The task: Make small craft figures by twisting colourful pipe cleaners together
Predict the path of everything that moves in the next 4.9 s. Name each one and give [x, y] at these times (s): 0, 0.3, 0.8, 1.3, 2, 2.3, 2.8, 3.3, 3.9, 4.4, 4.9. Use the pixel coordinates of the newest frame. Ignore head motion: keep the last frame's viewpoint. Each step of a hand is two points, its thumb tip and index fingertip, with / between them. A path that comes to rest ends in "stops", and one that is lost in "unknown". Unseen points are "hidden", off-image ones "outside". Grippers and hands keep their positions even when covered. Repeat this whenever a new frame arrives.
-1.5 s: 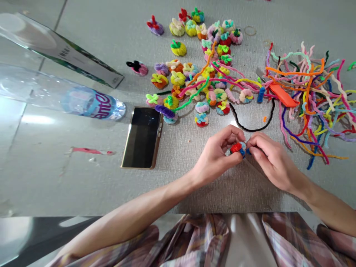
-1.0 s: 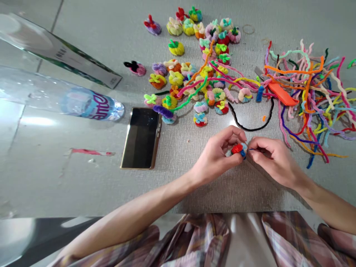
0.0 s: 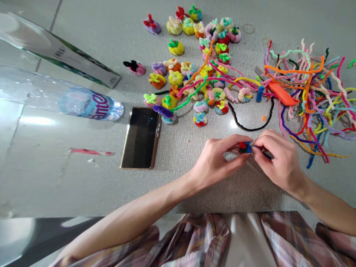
left hand: [248, 154]/[252, 144] [246, 155]/[253, 146] [246, 157]/[254, 146] [250, 156]/[252, 148] [245, 150]/[246, 153] [245, 149]/[244, 151] [247, 146]/[240, 151] [244, 152]/[244, 147] [243, 155]/[246, 150] [247, 152]/[246, 149] [245, 142]/[246, 139]
right hand: [255, 147]/[256, 155] [255, 145]/[256, 154] [255, 145]/[256, 153] [255, 145]/[256, 153] [254, 149]/[254, 156] [253, 148]/[254, 157] [251, 150]/[254, 159] [251, 151]/[252, 157] [251, 151]/[254, 159] [250, 149]/[255, 158] [251, 153]/[244, 156]

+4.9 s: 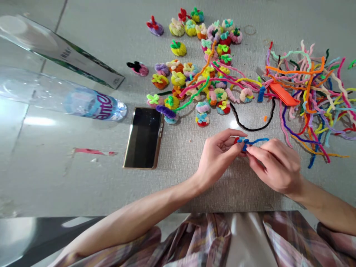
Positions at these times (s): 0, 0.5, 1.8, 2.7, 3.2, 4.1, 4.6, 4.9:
multicoloured pipe cleaner figure with blue stem: [243, 145] [245, 145] [246, 145] [247, 149] [245, 151] [246, 144] [247, 149] [248, 153]
left hand: [247, 142]/[248, 139] [250, 146]/[251, 141] [253, 153]/[252, 141] [257, 157]/[254, 149] [250, 161]/[246, 153] [248, 149]/[249, 144] [245, 152]/[252, 149] [248, 154]/[253, 156]
right hand: [253, 153]/[247, 156] [252, 153]/[247, 155] [255, 146]/[252, 145] [254, 146]/[256, 153] [252, 149]/[250, 150] [253, 148]/[250, 150] [255, 153]/[250, 158] [257, 152]/[253, 158]

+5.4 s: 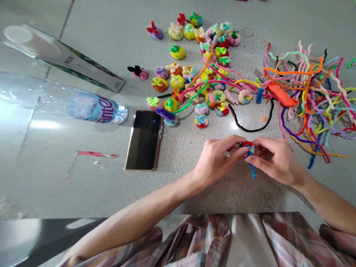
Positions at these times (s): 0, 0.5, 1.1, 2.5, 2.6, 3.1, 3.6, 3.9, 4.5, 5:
left hand: [247, 147]/[247, 147] [250, 149]/[245, 155] [253, 150]/[243, 161] [245, 146]/[248, 142] [245, 152]/[248, 143] [243, 155]/[249, 148] [244, 154]/[250, 151] [241, 157]/[246, 157] [244, 149]/[246, 145] [246, 151]/[248, 147]
right hand: [243, 159]/[253, 159] [239, 162]/[251, 166] [241, 162]/[247, 168] [247, 154]/[255, 161] [248, 152]/[256, 160] [252, 151]/[255, 160] [254, 152]/[258, 160] [255, 154]/[258, 162] [254, 149]/[255, 154] [252, 148]/[250, 153]

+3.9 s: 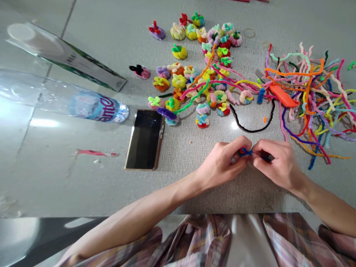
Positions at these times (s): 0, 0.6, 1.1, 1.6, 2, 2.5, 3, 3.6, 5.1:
multicoloured pipe cleaner figure with blue stem: [245, 152] [248, 148] [248, 150] [248, 155] [247, 150] [247, 152] [246, 152] [244, 150] [240, 145]
left hand: [242, 157]/[246, 157] [245, 149]/[247, 145] [247, 152]/[249, 148] [248, 158]/[249, 155] [251, 152]/[246, 147] [248, 154]/[247, 150] [250, 155]/[243, 150] [245, 157]/[247, 151] [244, 148]/[242, 145]
right hand: [256, 155]/[258, 162] [255, 149]/[256, 155] [253, 148]/[251, 153] [252, 154]/[250, 161] [254, 152]/[250, 152] [254, 150]/[251, 154] [254, 151]/[253, 154] [254, 151]/[252, 154] [257, 145]/[252, 150]

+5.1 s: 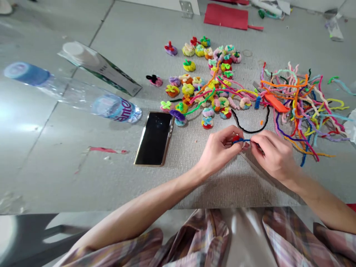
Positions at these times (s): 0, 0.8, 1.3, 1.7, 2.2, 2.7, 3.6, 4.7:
multicoloured pipe cleaner figure with blue stem: [240, 142] [241, 146] [239, 145] [242, 149] [240, 145] [242, 145] [244, 149] [242, 147]
left hand: [244, 144]/[242, 142] [243, 143]/[244, 152] [242, 143]/[244, 149] [246, 144]/[245, 150] [243, 137]/[242, 143] [241, 139]/[241, 144] [243, 143]/[243, 151] [240, 141]/[242, 147]
right hand: [255, 141]/[251, 146] [252, 141]/[247, 143] [252, 140]/[247, 145] [250, 141]/[247, 145] [251, 142]/[244, 144] [250, 143]/[245, 148] [251, 142]/[247, 149] [248, 146]/[246, 155]

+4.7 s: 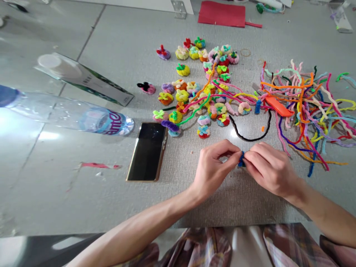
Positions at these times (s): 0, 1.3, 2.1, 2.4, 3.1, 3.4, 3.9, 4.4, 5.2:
multicoloured pipe cleaner figure with blue stem: [241, 159] [246, 159] [245, 161] [245, 161] [246, 167] [245, 172] [236, 157] [239, 156] [240, 158]
left hand: [240, 152]/[241, 160] [251, 166]/[249, 159] [245, 164]/[244, 160] [246, 163]/[244, 161] [248, 157]/[247, 166] [250, 156]/[246, 165] [246, 154]/[243, 159] [245, 156]/[246, 157] [246, 157]/[247, 159]
right hand: [248, 158]/[247, 168] [250, 153]/[253, 158] [248, 155]/[243, 157] [247, 155]/[246, 159] [249, 156]/[251, 157] [251, 163]/[250, 164] [252, 152]/[254, 161] [247, 152]/[254, 167] [248, 154]/[247, 161]

